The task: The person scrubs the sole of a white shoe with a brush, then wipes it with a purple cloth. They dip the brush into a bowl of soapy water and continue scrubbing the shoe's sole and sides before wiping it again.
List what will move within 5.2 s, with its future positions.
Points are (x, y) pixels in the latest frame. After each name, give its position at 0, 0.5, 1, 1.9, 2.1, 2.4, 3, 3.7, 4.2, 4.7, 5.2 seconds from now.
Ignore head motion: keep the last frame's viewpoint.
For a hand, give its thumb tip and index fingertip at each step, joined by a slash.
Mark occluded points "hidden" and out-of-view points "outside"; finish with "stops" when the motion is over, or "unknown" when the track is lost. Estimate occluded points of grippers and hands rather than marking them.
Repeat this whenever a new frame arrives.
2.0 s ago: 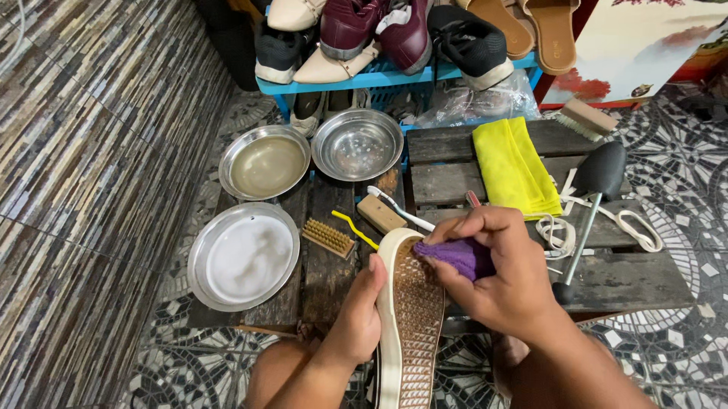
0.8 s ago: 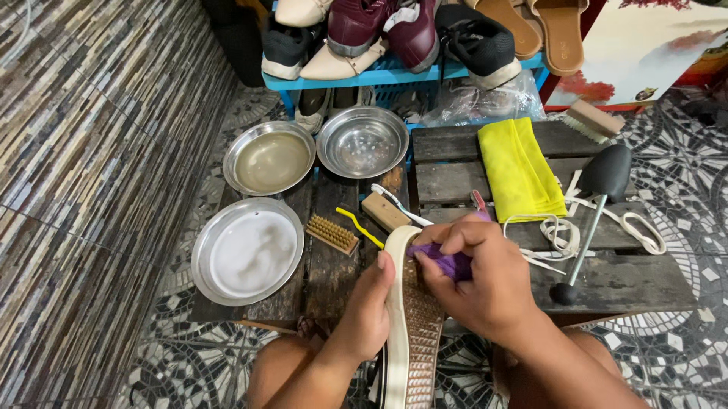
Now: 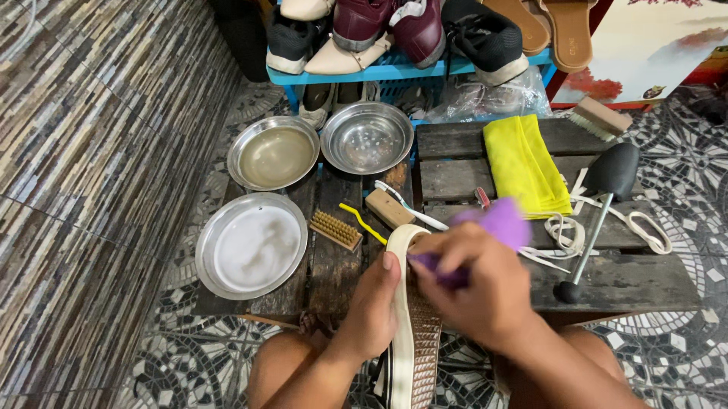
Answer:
white sneaker with brown sole: (413, 319) (411, 318) (410, 319) (406, 310) (402, 306) (401, 304) (381, 298) (398, 311) stops
purple cloth: (483, 234) (444, 256) (440, 257) (469, 243) (464, 244) (502, 219) (496, 206) (443, 256) (443, 260) (476, 229) (505, 226)
left hand: (391, 257)/(435, 248) (383, 257)/(417, 273) (383, 257)/(425, 256) (370, 248)/(424, 231) (364, 246)/(420, 236) (359, 240)/(418, 235) (337, 237)/(397, 232) (358, 242)/(417, 233) (368, 252)/(413, 250) (370, 251)/(428, 243) (371, 247)/(420, 241)
right hand: (420, 260)/(449, 272) (418, 256)/(447, 272) (417, 253)/(448, 270) (423, 256)/(444, 234) (443, 236)/(465, 222) (509, 197)/(576, 198) (489, 189)/(495, 174) (420, 262)/(435, 239) (411, 257)/(435, 239) (417, 254)/(431, 250) (425, 242)/(430, 244)

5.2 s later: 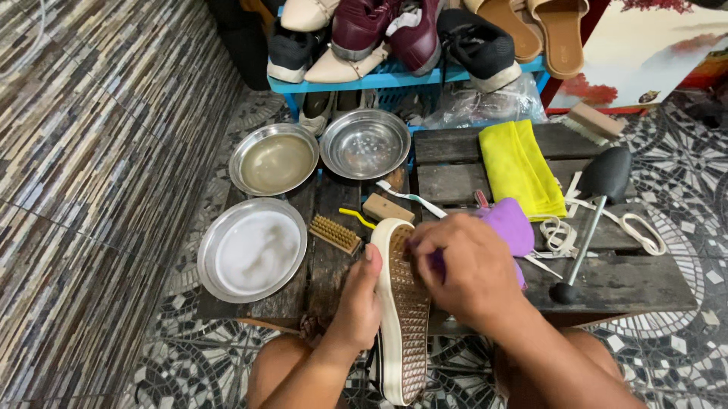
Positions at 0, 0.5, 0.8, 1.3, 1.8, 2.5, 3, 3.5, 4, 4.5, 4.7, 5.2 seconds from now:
purple cloth: (500, 229) (487, 225) (440, 247) (458, 247) (481, 231) (432, 252) (446, 247) (469, 218) (455, 255) (479, 223) (425, 251) (495, 231)
left hand: (370, 250)/(419, 245) (372, 249)/(417, 237) (370, 248)/(418, 239) (366, 246)/(413, 236) (365, 248)/(416, 240) (363, 246)/(412, 234) (352, 245)/(404, 237) (360, 249)/(409, 239) (353, 246)/(420, 259) (358, 247)/(411, 238) (352, 247)/(401, 235) (359, 246)/(410, 236)
right hand: (423, 246)/(428, 247) (426, 240)/(434, 238) (424, 241)/(435, 237) (425, 238)/(460, 233) (420, 254)/(433, 251) (416, 246)/(435, 251) (422, 240)/(448, 249) (421, 241)/(435, 256) (434, 233)/(474, 237) (417, 255)/(432, 269) (417, 250)/(432, 263) (423, 250)/(432, 261)

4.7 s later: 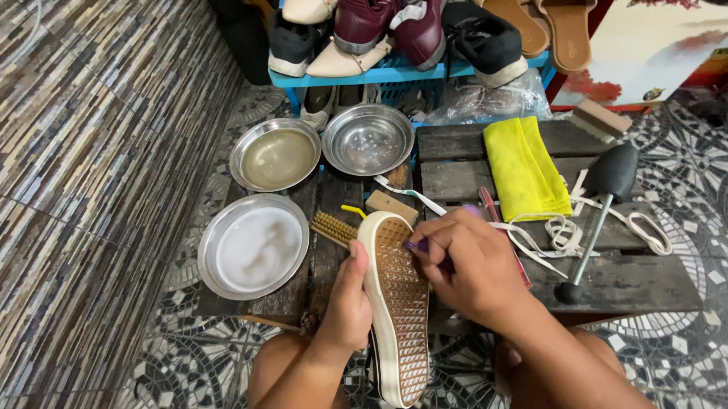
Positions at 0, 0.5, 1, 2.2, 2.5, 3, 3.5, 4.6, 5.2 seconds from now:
purple cloth: (430, 248) (503, 228) (496, 222) (474, 211) (429, 239) (460, 256) (468, 220) (494, 227) (420, 259)
left hand: (355, 243)/(405, 230) (362, 242)/(414, 233) (368, 245)/(422, 233) (362, 244)/(411, 234) (362, 246)/(410, 233) (354, 246)/(423, 248) (372, 247)/(425, 238) (379, 246)/(431, 254) (377, 244)/(428, 253)
right hand: (423, 246)/(437, 260) (428, 246)/(437, 258) (425, 247)/(436, 267) (429, 240)/(442, 252) (427, 242)/(448, 254) (449, 226)/(491, 236) (419, 255)/(438, 273) (419, 251)/(432, 271) (412, 259)/(441, 274)

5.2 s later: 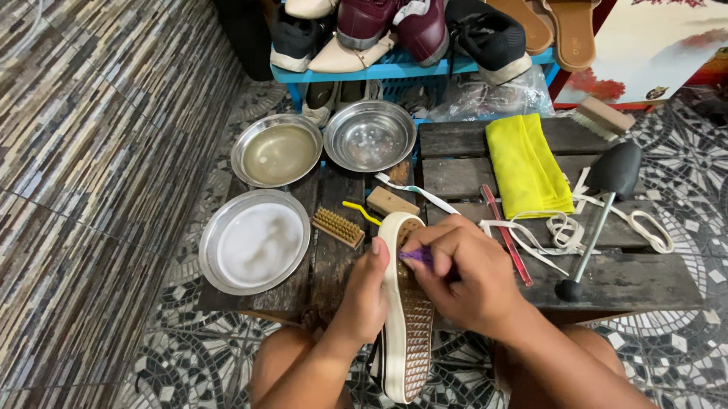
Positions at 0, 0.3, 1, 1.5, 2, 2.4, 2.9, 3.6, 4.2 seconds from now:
purple cloth: (423, 257) (476, 230) (460, 220) (478, 225) (422, 250) (420, 249) (483, 218) (431, 248) (499, 217)
left hand: (379, 241)/(430, 251) (377, 240)/(432, 247) (374, 240)/(426, 235) (369, 238)/(426, 244) (369, 237)/(419, 229) (366, 238)/(415, 232) (370, 236)/(424, 232) (365, 241)/(415, 232) (357, 244)/(414, 242)
right hand: (415, 256)/(444, 272) (410, 260)/(436, 279) (422, 253)/(433, 273) (416, 263)/(433, 283) (422, 252)/(444, 271) (422, 252)/(444, 267) (430, 248)/(441, 270) (419, 251)/(449, 260) (439, 240)/(447, 257)

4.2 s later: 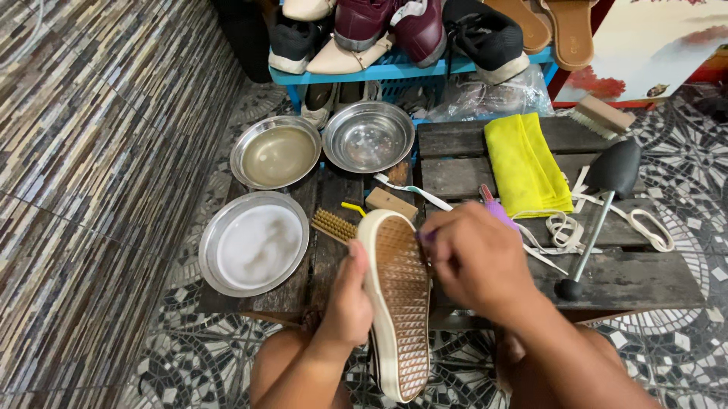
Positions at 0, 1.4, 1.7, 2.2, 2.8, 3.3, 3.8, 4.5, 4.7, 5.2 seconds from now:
purple cloth: (494, 216) (465, 214) (423, 254) (478, 218) (493, 217) (477, 213) (457, 272) (496, 222) (425, 244) (486, 217)
left hand: (352, 245)/(410, 242) (349, 246)/(398, 233) (351, 246)/(403, 230) (347, 243)/(402, 231) (350, 249)/(401, 232) (353, 248)/(403, 235) (338, 238)/(414, 247) (359, 249)/(396, 239) (359, 250)/(402, 238) (358, 246)/(399, 231)
right hand: (435, 240)/(443, 257) (426, 248)/(439, 267) (424, 254)/(445, 269) (420, 252)/(443, 272) (433, 245)/(444, 264) (432, 242)/(444, 265) (437, 241)/(478, 253) (432, 244)/(439, 262) (436, 247)/(446, 263) (427, 242)/(444, 266)

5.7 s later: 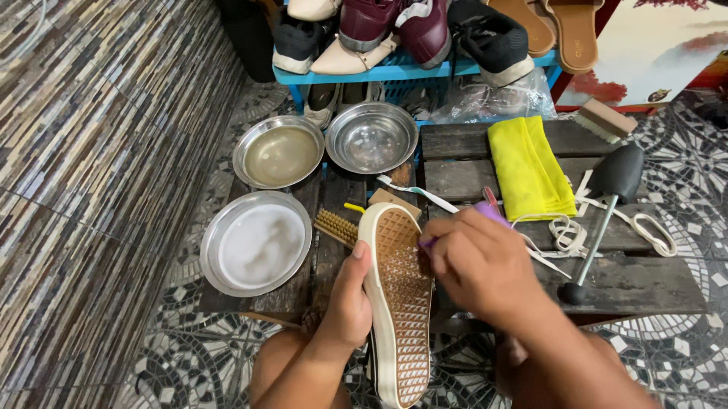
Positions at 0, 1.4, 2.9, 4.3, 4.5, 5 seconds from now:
purple cloth: (483, 216) (431, 248) (478, 222) (421, 249) (472, 217) (434, 251)
left hand: (362, 245)/(407, 232) (376, 252)/(420, 240) (371, 266)/(391, 244) (356, 248)/(397, 234) (354, 248)/(391, 237) (346, 244)/(389, 225)
right hand: (439, 242)/(449, 266) (431, 255)/(449, 277) (422, 256)/(444, 279) (424, 253)/(445, 275) (425, 257)/(442, 281) (432, 254)/(462, 272)

